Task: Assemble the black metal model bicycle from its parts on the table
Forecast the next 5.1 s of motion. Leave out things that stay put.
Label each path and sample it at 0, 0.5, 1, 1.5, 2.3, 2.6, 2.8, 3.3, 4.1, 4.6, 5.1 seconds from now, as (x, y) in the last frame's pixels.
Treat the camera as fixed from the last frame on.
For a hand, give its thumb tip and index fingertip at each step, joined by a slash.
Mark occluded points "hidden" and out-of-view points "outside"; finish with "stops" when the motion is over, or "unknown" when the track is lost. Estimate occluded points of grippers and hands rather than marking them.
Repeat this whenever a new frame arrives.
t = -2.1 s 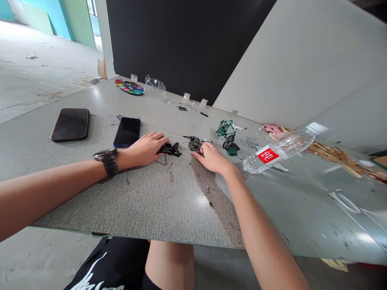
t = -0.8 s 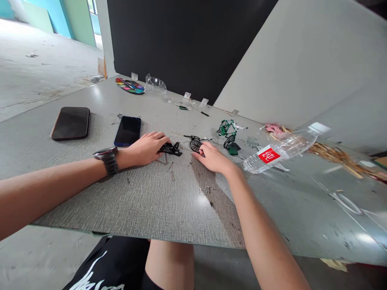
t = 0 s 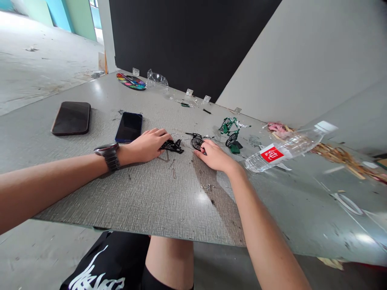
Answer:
black spoked model wheel: (198, 143) (196, 143) (195, 144) (194, 145) (194, 146) (193, 146) (193, 146) (191, 148) (185, 152) (189, 156) (188, 153)
right hand: (194, 150)/(203, 155) (192, 152)/(200, 156) (192, 153)/(199, 156) (191, 154)/(199, 156) (190, 155)/(197, 157) (189, 155)/(196, 157) (189, 155)/(196, 157) (188, 158)/(192, 160) (186, 164)/(188, 167) (193, 146)/(190, 150) (177, 154)/(194, 153)

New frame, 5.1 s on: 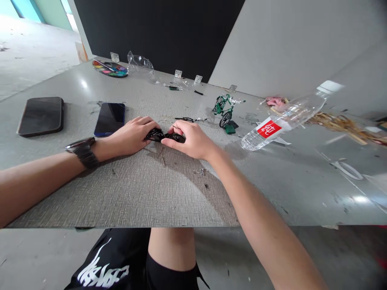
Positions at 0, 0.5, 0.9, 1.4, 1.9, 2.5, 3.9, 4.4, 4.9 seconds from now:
black model bicycle frame with rear wheel: (154, 135) (156, 135) (156, 135) (156, 134) (155, 129) (154, 123) (153, 125) (153, 125) (157, 131)
left hand: (153, 137)/(161, 131) (153, 136)/(159, 129) (154, 135)/(160, 128) (153, 136)/(160, 128) (157, 128)/(161, 123) (159, 123)/(159, 120) (160, 127)/(163, 126) (160, 128)/(162, 126) (163, 134)/(164, 131)
right hand: (162, 141)/(182, 137) (170, 134)/(184, 134) (177, 139)/(186, 134) (176, 139)/(187, 131) (178, 131)/(189, 130) (161, 127)/(175, 125) (162, 126)/(178, 126) (170, 122)/(185, 122) (168, 119)/(186, 121)

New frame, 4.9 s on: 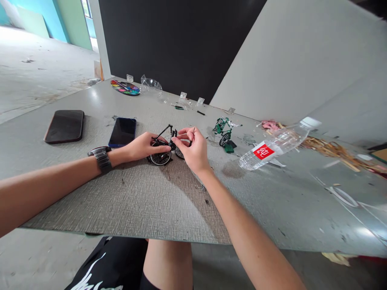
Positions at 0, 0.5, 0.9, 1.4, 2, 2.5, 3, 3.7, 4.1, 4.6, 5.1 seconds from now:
black model bicycle frame with rear wheel: (164, 147) (163, 147) (163, 144) (161, 141) (161, 141) (161, 142) (162, 141) (163, 142) (160, 140) stops
small black curved fender: hidden hidden hidden hidden hidden (199, 163) (197, 156) (188, 149) (198, 154) stops
left hand: (170, 150)/(169, 147) (170, 150)/(169, 147) (169, 147)/(168, 144) (168, 142)/(166, 140) (168, 140)/(165, 140) (168, 140)/(166, 141) (168, 140)/(166, 141) (168, 141)/(166, 141) (167, 137)/(165, 138) stops
right hand: (175, 137)/(191, 141) (173, 139)/(188, 143) (177, 137)/(190, 141) (174, 140)/(190, 145) (179, 153)/(183, 145) (197, 168)/(201, 163) (196, 158)/(195, 157) (187, 149)/(188, 150) (161, 176)/(165, 168) (166, 166)/(173, 162) (167, 165)/(169, 155)

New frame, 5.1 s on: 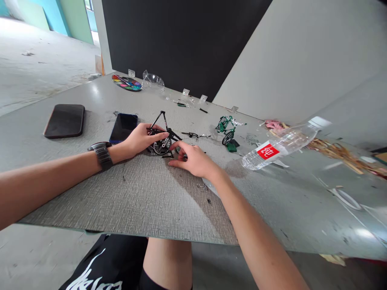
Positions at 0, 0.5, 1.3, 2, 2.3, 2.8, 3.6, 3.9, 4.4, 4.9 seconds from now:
black model bicycle frame with rear wheel: (162, 138) (163, 138) (165, 142) (166, 141) (167, 141) (167, 141) (167, 143) (167, 147) stops
left hand: (169, 135)/(166, 136) (170, 136)/(167, 137) (171, 140)/(168, 140) (171, 140)/(168, 140) (171, 140)/(167, 140) (172, 139)/(168, 140) (172, 140)/(168, 140) (172, 144)/(170, 143) (173, 145)/(170, 144) (173, 146)/(169, 146)
right hand: (168, 163)/(171, 153) (169, 163)/(173, 159) (169, 162)/(174, 163) (179, 153)/(181, 152) (185, 150)/(186, 144) (185, 150)/(184, 146) (186, 148)/(186, 142) (190, 148)/(193, 142) (189, 148)/(190, 146) (188, 149)/(187, 146)

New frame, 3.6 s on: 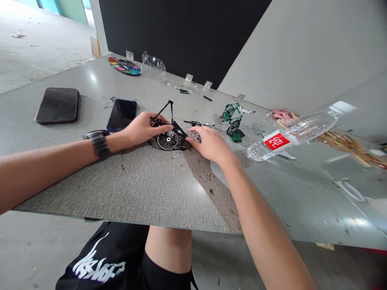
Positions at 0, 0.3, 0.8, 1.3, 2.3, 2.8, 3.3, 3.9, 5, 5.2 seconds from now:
black model bicycle frame with rear wheel: (169, 131) (169, 136) (170, 137) (169, 138) (168, 143) stops
black spoked model wheel: (187, 141) (188, 141) (187, 142) (187, 141) (183, 147) (184, 149) (183, 148) (183, 147) (187, 141) (188, 141)
left hand: (174, 128)/(170, 128) (174, 132)/(172, 131) (175, 133)/(172, 133) (175, 134)/(171, 134) (174, 138)/(171, 139) stops
right hand: (189, 137)/(189, 131) (193, 137)/(196, 131) (192, 137)/(193, 135) (191, 138)/(190, 136) (183, 143)/(181, 137) (183, 145)/(179, 139) (182, 143)/(178, 139) (181, 144)/(176, 142) (182, 141)/(183, 131) (182, 141)/(183, 131)

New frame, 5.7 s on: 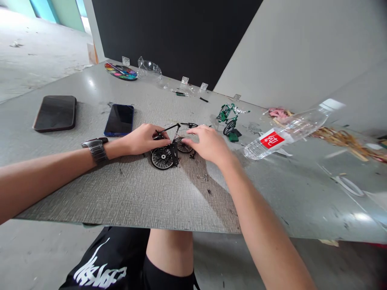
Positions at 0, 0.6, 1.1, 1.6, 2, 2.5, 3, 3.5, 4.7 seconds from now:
black spoked model wheel: (184, 145) (183, 146) (184, 148) (184, 149) (181, 149) (178, 152) (178, 153) stops
right hand: (186, 140)/(187, 134) (189, 141)/(189, 141) (191, 138)/(190, 141) (186, 142)/(186, 141) (184, 143)/(184, 142) (180, 146)/(179, 142) (179, 147)/(177, 142) (179, 147)/(178, 142) (181, 144)/(180, 145)

